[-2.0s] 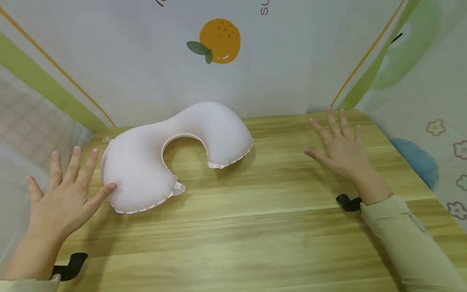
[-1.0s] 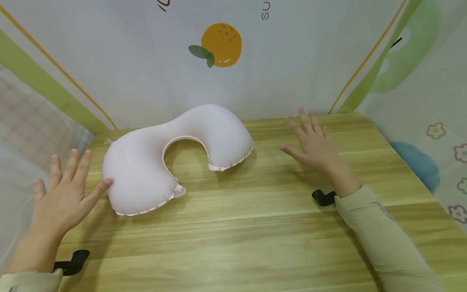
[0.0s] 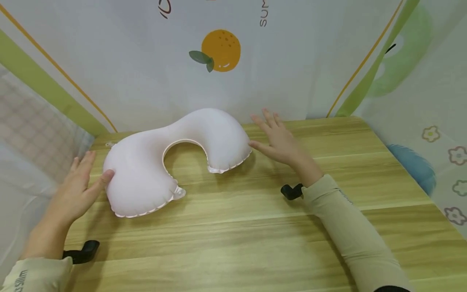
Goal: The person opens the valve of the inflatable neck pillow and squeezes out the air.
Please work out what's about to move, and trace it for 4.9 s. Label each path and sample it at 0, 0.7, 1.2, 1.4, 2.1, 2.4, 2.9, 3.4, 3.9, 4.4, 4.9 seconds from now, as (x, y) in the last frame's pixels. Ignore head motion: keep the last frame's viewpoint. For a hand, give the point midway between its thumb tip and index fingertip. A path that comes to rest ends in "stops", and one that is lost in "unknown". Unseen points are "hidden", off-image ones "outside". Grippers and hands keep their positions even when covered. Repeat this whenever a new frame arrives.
pale pink inflatable neck pillow: (178, 132) (178, 132) (179, 132) (179, 132) (181, 131) (184, 131) (190, 131) (196, 132) (201, 134) (206, 135) (211, 136)
left hand: (97, 162) (108, 161) (110, 162) (110, 162) (114, 163) (118, 163) (124, 164) (130, 165) (135, 165) (140, 166) (147, 167)
right hand: (246, 129) (227, 128) (219, 132) unknown

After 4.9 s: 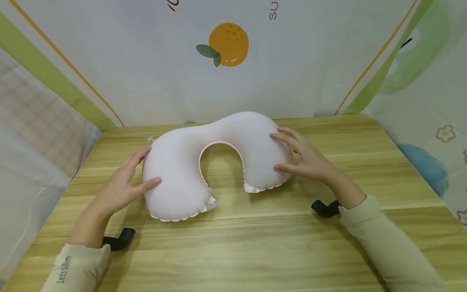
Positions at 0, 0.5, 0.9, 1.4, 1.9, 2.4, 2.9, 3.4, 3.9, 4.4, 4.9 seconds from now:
pale pink inflatable neck pillow: (217, 132) (224, 135) (230, 136) (235, 138) (243, 141) (250, 143) (257, 146) stops
left hand: (153, 162) (159, 164) (164, 165) (171, 166) (178, 168) (183, 171) (189, 174) (192, 174) (188, 174) (177, 171) (175, 154)
right hand: (269, 151) (279, 157) (287, 160) (295, 163) (307, 168) (316, 174) (326, 178) (332, 181) (329, 174) (307, 149) (268, 135)

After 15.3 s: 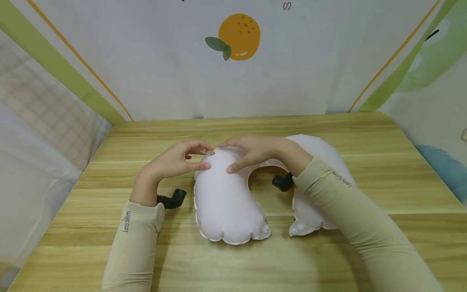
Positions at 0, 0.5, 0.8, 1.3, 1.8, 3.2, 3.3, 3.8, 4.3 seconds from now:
left hand: (208, 159) (208, 160) (208, 162) (209, 163) (209, 164) (198, 166) (198, 167) (201, 173) (204, 174)
right hand: (219, 158) (217, 164) (218, 166) (217, 166) (218, 168) (222, 161) (222, 160) (218, 162) (216, 166)

